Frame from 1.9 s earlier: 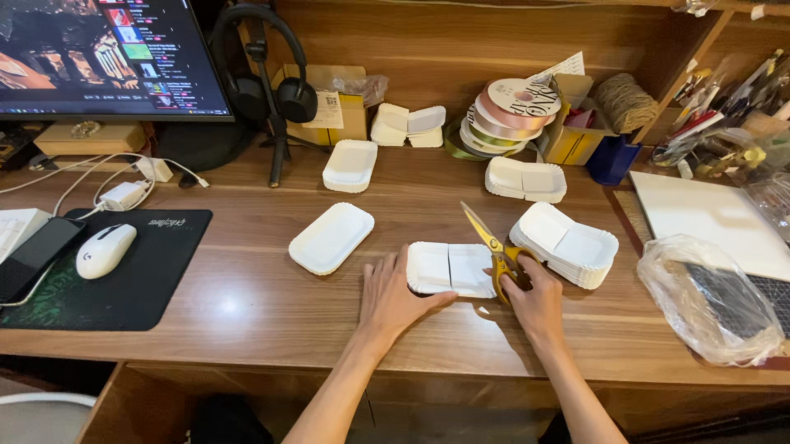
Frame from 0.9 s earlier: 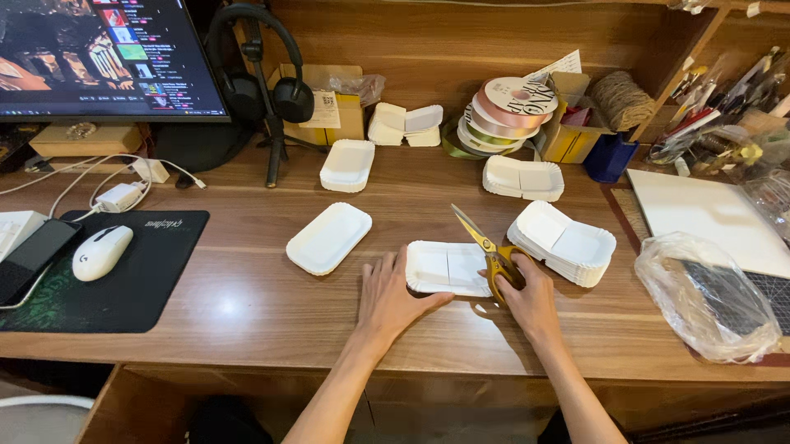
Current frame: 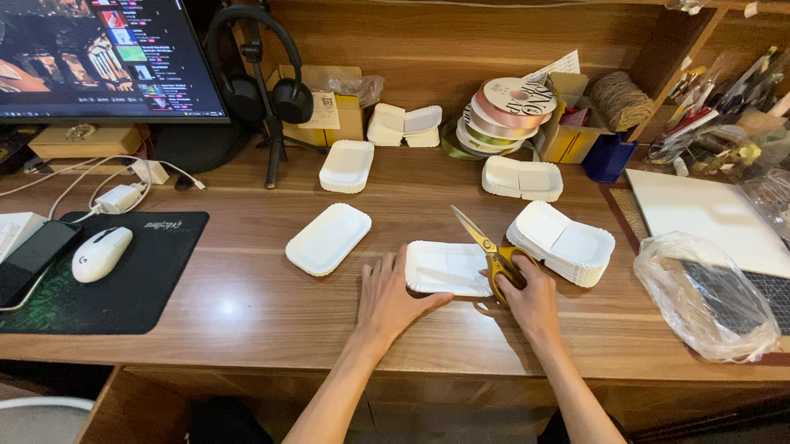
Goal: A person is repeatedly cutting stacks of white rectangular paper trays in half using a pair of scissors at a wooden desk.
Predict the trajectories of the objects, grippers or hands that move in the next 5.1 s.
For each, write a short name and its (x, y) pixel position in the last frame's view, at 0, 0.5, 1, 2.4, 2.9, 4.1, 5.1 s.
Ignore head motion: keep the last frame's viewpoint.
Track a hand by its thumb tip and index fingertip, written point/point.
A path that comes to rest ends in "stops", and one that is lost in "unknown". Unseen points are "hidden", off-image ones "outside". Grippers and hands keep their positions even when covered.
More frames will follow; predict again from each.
yellow-handled scissors: (494, 254) (496, 252) (494, 253) (494, 249) (499, 249) (482, 272) (470, 274)
left hand: (457, 300)/(408, 245) (456, 300)/(404, 247) (456, 298)/(406, 246) (452, 299)/(407, 250) (414, 266)/(386, 240) (343, 260)/(294, 236) (338, 254)/(292, 232)
right hand: (494, 278)/(504, 263) (495, 274)/(507, 262) (497, 277)/(509, 262) (497, 276)/(510, 261) (502, 274)/(513, 262) (479, 295)/(499, 299) (461, 276)/(448, 296)

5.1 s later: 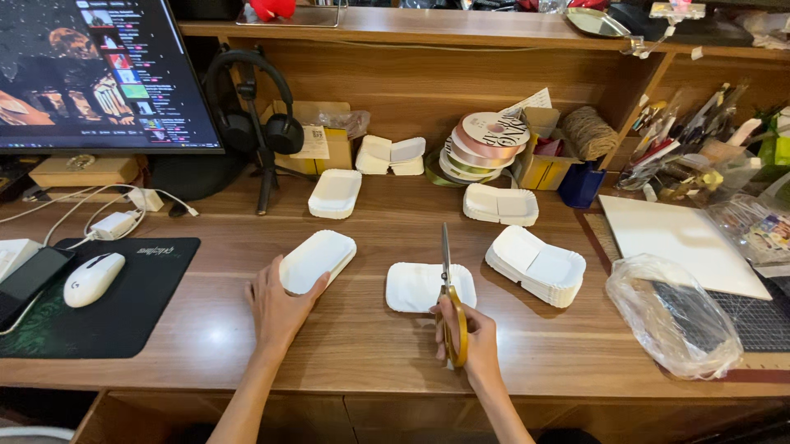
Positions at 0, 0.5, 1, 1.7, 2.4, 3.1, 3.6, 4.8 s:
white paper tray: (317, 259) (318, 260) (292, 251) (308, 215) (442, 201) (447, 218) stops
left hand: (326, 278)/(282, 258) (322, 274)/(280, 258) (293, 261)/(265, 258) (321, 243)/(276, 215) (431, 245)/(416, 172) (433, 260)/(426, 186) stops
right hand: (441, 299)/(429, 318) (439, 298)/(429, 317) (437, 299)/(427, 318) (435, 306)/(423, 311) (439, 309)/(428, 305) (439, 307)/(426, 303) (441, 306)/(426, 301) (441, 304)/(432, 316)

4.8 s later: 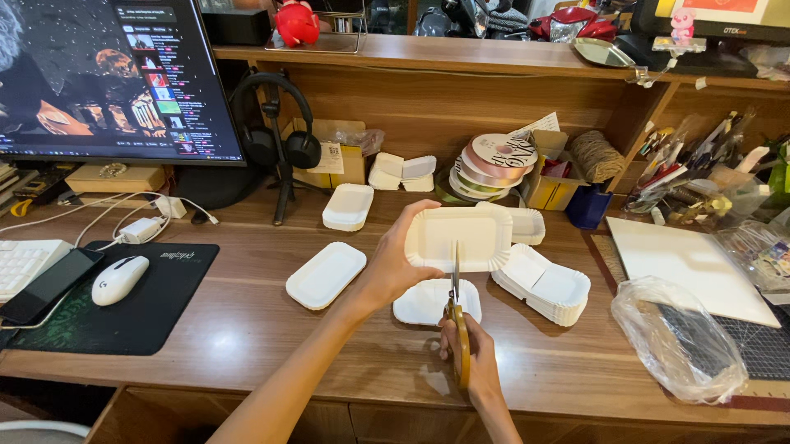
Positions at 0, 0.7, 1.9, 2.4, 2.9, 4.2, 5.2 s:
yellow-handled scissors: (457, 311) (455, 308) (454, 309) (453, 309) (456, 307) (453, 310) (497, 288)
white paper tray: (458, 238) (455, 238) (455, 249) (453, 254) (457, 256) (426, 271) (438, 302)
left hand: (441, 277)/(438, 210) (441, 277)/(436, 207) (434, 272)/(438, 218) (433, 277)/(437, 222) (437, 281)/(440, 227) (429, 292)/(427, 239) (422, 331)/(411, 289)
right hand: (448, 318)/(438, 330) (444, 319)/(441, 337) (446, 320)/(441, 337) (444, 321)/(437, 333) (446, 320)/(443, 336) (445, 317)/(439, 341) (495, 310)/(502, 299)

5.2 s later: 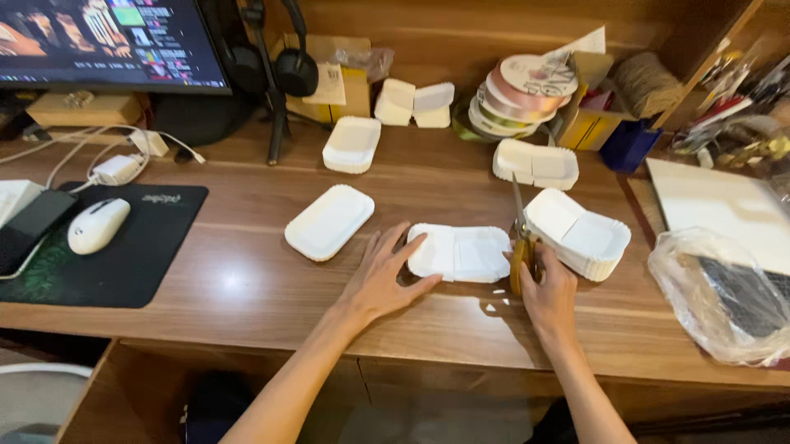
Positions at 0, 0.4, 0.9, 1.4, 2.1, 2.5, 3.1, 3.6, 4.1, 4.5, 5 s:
yellow-handled scissors: (521, 237) (507, 246) (504, 247) (509, 243) (506, 242) (507, 238) (508, 238) (508, 238) (521, 237) (498, 268) (467, 265)
white paper tray: (330, 222) (330, 222) (330, 222) (330, 222) (330, 222) (333, 219) (332, 218) (332, 218) (320, 216) (304, 219) (276, 213)
left hand: (438, 284)/(425, 237) (437, 280)/(416, 238) (436, 283)/(416, 237) (442, 292)/(404, 228) (439, 284)/(403, 236) (344, 236)/(311, 209) (346, 231)/(294, 215) (335, 223)/(294, 216) (310, 218)/(281, 219) (284, 229)/(257, 217) (251, 229)/(238, 222)
right hand: (517, 261)/(527, 249) (512, 268)/(518, 253) (510, 267)/(517, 253) (515, 264)/(523, 253) (510, 265)/(521, 250) (510, 262)/(524, 247) (511, 263)/(525, 247) (513, 262)/(527, 246) (519, 263)/(530, 250) (488, 276)/(479, 277) (458, 278)/(450, 292)

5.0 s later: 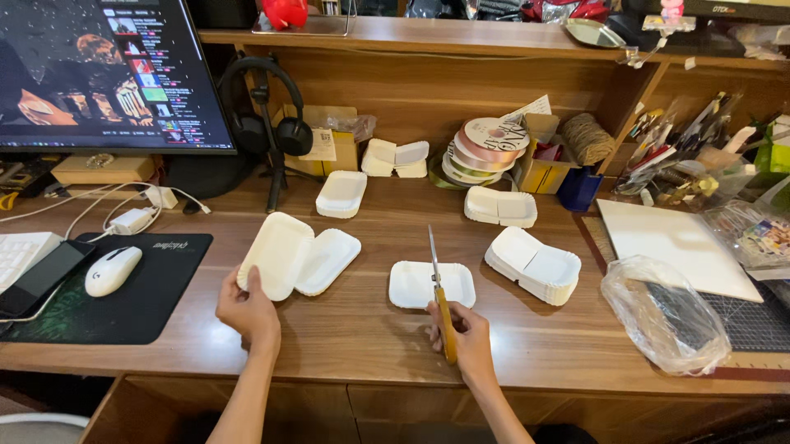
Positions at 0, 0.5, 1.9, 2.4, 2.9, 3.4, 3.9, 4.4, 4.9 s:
white paper tray: (275, 255) (400, 188) (447, 228) (448, 227) (449, 227) (450, 223) (451, 233) (448, 233) (452, 244)
left hand: (253, 270)/(241, 264) (373, 188)/(361, 175) (428, 217)/(420, 201) (428, 217)/(420, 202) (429, 217)/(421, 200) (428, 245)/(425, 191) (426, 259)/(428, 200) (425, 261)/(425, 201) (428, 272)/(428, 211)

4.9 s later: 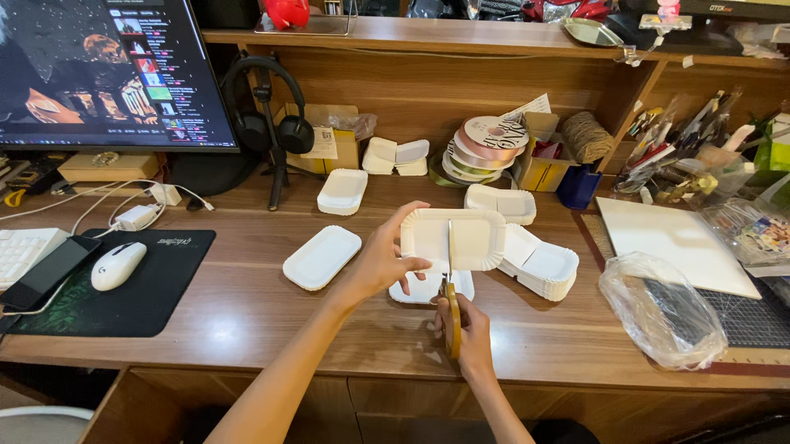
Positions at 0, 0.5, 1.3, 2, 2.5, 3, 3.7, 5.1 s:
yellow-handled scissors: (451, 289) (451, 289) (451, 291) (469, 295) (498, 268) (489, 271) stops
white paper tray: (453, 239) (452, 239) (449, 250) (419, 272) (427, 282) (429, 282) stops
left hand: (429, 267)/(430, 207) (430, 268)/(430, 207) (429, 279)/(428, 218) (409, 267)/(393, 228) (416, 309)/(390, 265) (416, 311)/(389, 263) (422, 305)/(399, 261) (340, 272)/(295, 254)
right hand: (441, 297)/(431, 307) (441, 299)/(433, 309) (441, 297)/(431, 305) (456, 305)/(456, 302) (490, 286)/(499, 277) stops

